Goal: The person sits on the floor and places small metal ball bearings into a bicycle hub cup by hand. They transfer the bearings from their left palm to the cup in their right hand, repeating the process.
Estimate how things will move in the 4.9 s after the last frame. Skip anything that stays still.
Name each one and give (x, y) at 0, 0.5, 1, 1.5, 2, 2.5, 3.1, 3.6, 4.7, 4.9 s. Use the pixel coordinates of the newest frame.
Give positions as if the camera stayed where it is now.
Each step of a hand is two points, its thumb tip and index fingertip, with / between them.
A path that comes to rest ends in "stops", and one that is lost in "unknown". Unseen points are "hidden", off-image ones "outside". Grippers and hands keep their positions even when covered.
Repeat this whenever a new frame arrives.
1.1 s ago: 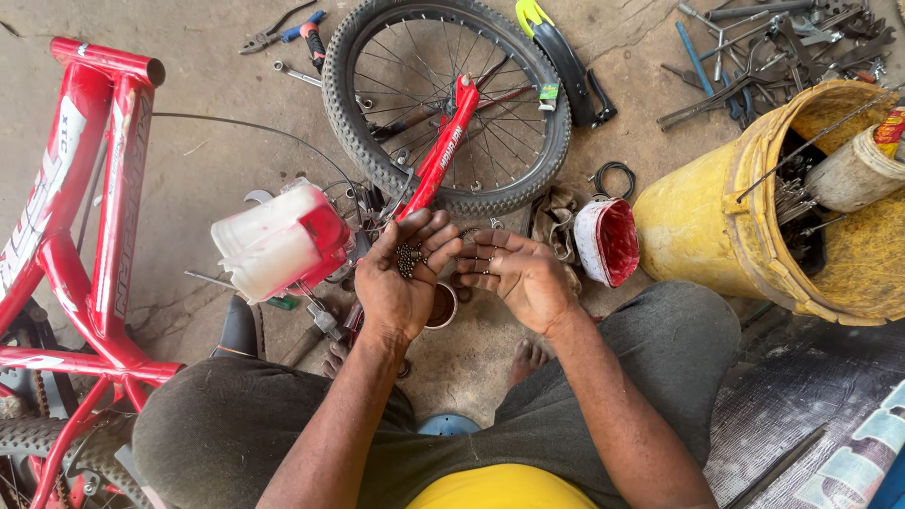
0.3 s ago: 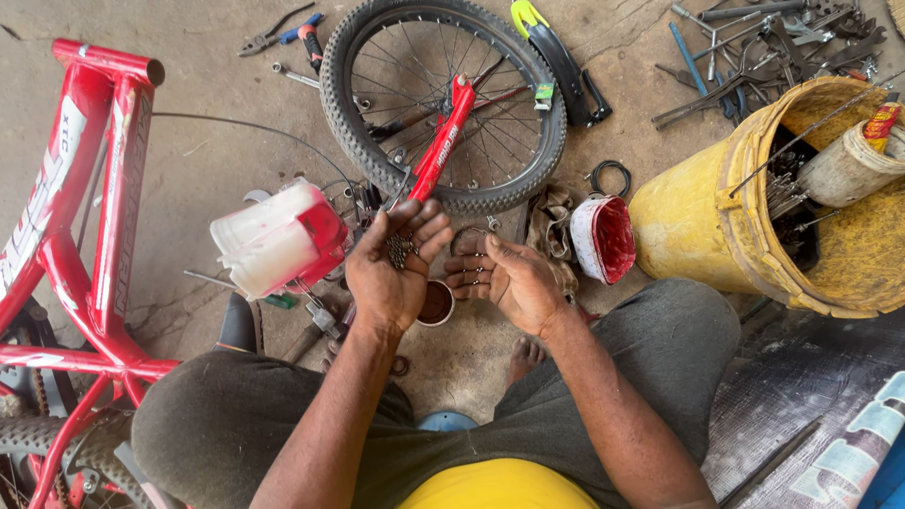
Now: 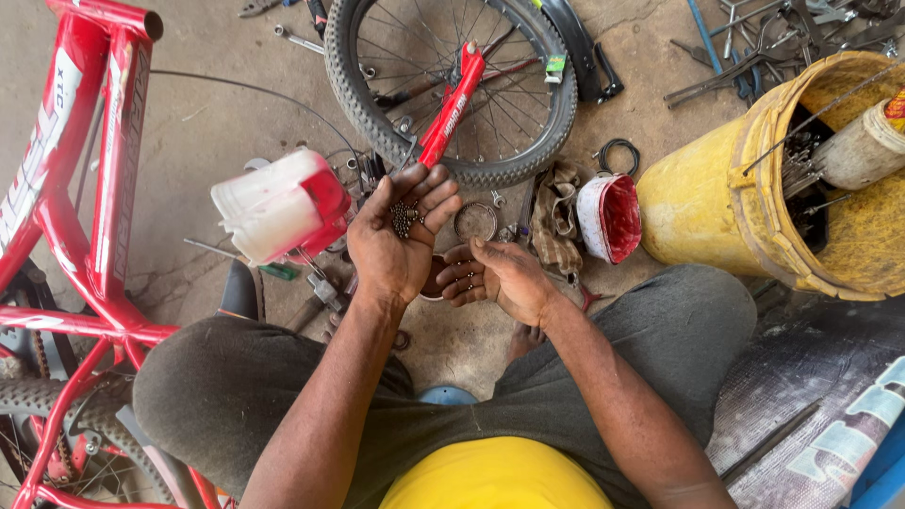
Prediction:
few small steel ball bearings: (471, 280) (463, 295) (458, 289) (471, 274) (485, 258) (493, 259) (502, 261) (500, 255) (507, 240) (503, 241)
left hand: (378, 183)/(419, 173) (369, 185)/(411, 176) (372, 187)/(411, 182) (379, 188)/(417, 181) (382, 189)/(420, 181) (395, 183)/(433, 178) stops
right hand: (478, 239)/(447, 258) (450, 263)/(439, 269) (454, 284)/(439, 277) (472, 242)/(457, 243) (484, 254)/(464, 233) (490, 237)/(479, 228) (499, 228)/(484, 229) (502, 232)/(489, 231) (529, 199)/(499, 199) (507, 237)/(488, 214)

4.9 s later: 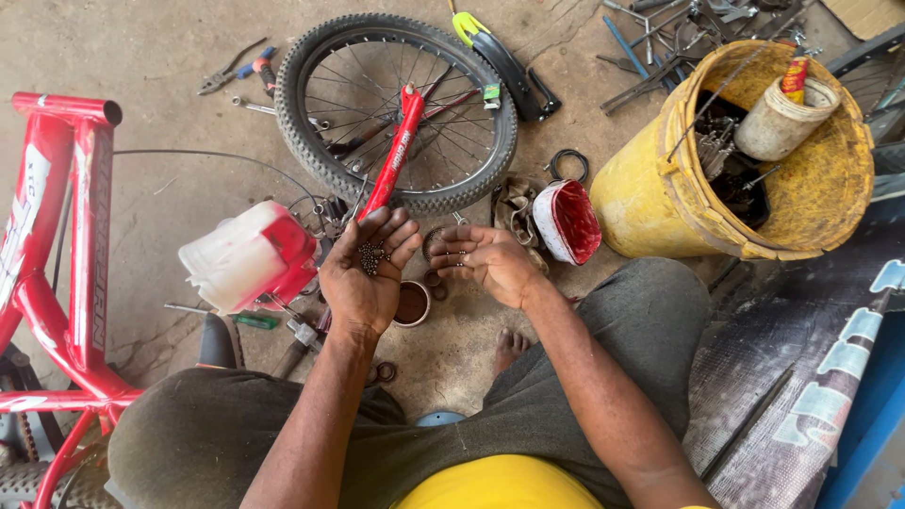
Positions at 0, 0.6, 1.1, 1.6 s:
left hand: (346, 223)/(384, 212) (349, 225)/(387, 213) (358, 226)/(388, 212) (364, 228)/(393, 215)
right hand: (464, 254)/(443, 236) (460, 246)/(442, 233) (452, 242)/(438, 231) (447, 235)/(441, 238)

